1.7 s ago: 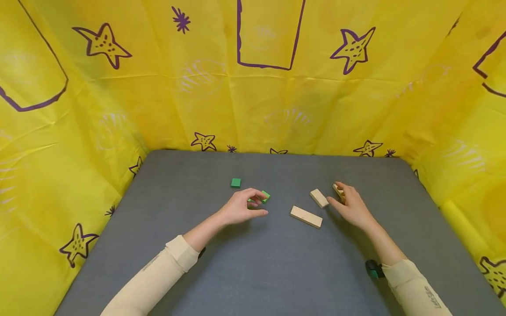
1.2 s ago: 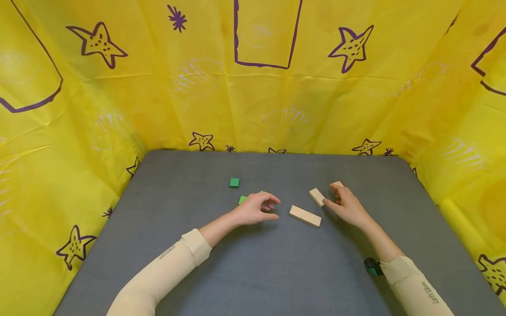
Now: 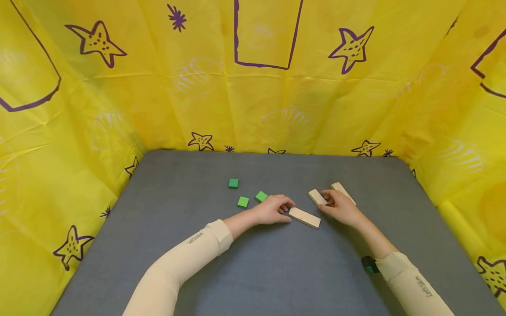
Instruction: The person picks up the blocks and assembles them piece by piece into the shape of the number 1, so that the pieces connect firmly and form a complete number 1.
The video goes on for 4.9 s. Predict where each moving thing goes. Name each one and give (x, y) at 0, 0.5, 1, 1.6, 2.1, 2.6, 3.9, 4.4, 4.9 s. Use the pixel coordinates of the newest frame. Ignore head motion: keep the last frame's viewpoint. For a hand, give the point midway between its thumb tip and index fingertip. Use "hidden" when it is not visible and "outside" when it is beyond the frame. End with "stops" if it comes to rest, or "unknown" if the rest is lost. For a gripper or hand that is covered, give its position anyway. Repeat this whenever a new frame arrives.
long wooden block: (304, 217) (304, 217) (304, 217) (303, 217) (300, 216) (293, 215) (275, 251) (277, 261) (277, 262)
left hand: (291, 214) (293, 214) (293, 214) (291, 216) (287, 216) (279, 215) (260, 254) (261, 264) (262, 267)

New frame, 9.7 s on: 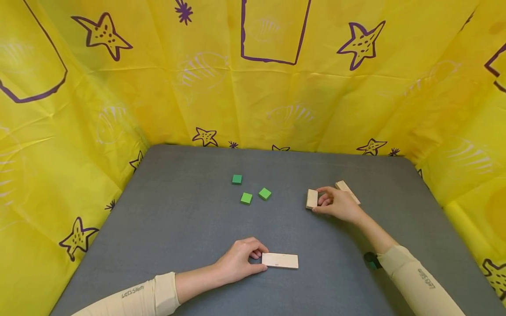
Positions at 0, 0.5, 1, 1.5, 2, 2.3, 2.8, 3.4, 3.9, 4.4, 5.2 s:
short wooden block: (312, 199) (302, 205) (291, 214) (287, 221) (283, 227) (281, 231) (280, 236) (279, 239) stops
right hand: (314, 203) (303, 209) (293, 218) (287, 225) (283, 231) (281, 236) (280, 241) stops

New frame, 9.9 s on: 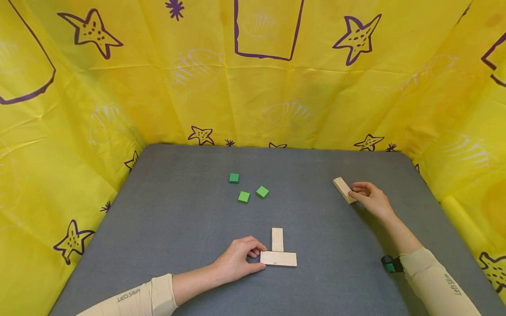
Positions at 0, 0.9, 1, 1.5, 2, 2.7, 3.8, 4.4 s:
long wooden block: (345, 190) (343, 190) (341, 190) (341, 191) (341, 190) (341, 190) (340, 189) (332, 191)
right hand: (351, 189) (347, 192) (346, 192) (345, 193) (343, 192) (341, 191) (340, 191) (331, 193)

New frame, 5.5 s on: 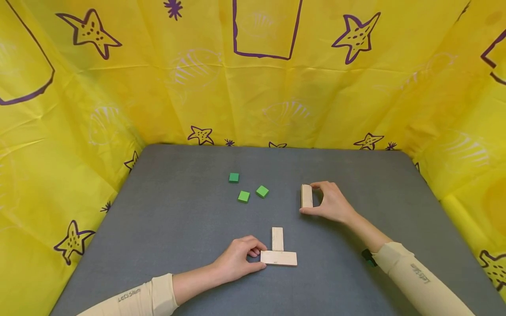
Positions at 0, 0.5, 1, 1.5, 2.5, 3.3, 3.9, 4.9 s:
long wooden block: (307, 197) (294, 202) (284, 206) (279, 209) stops
right hand: (305, 200) (290, 204) (280, 209) (276, 212) (274, 213) (279, 212) stops

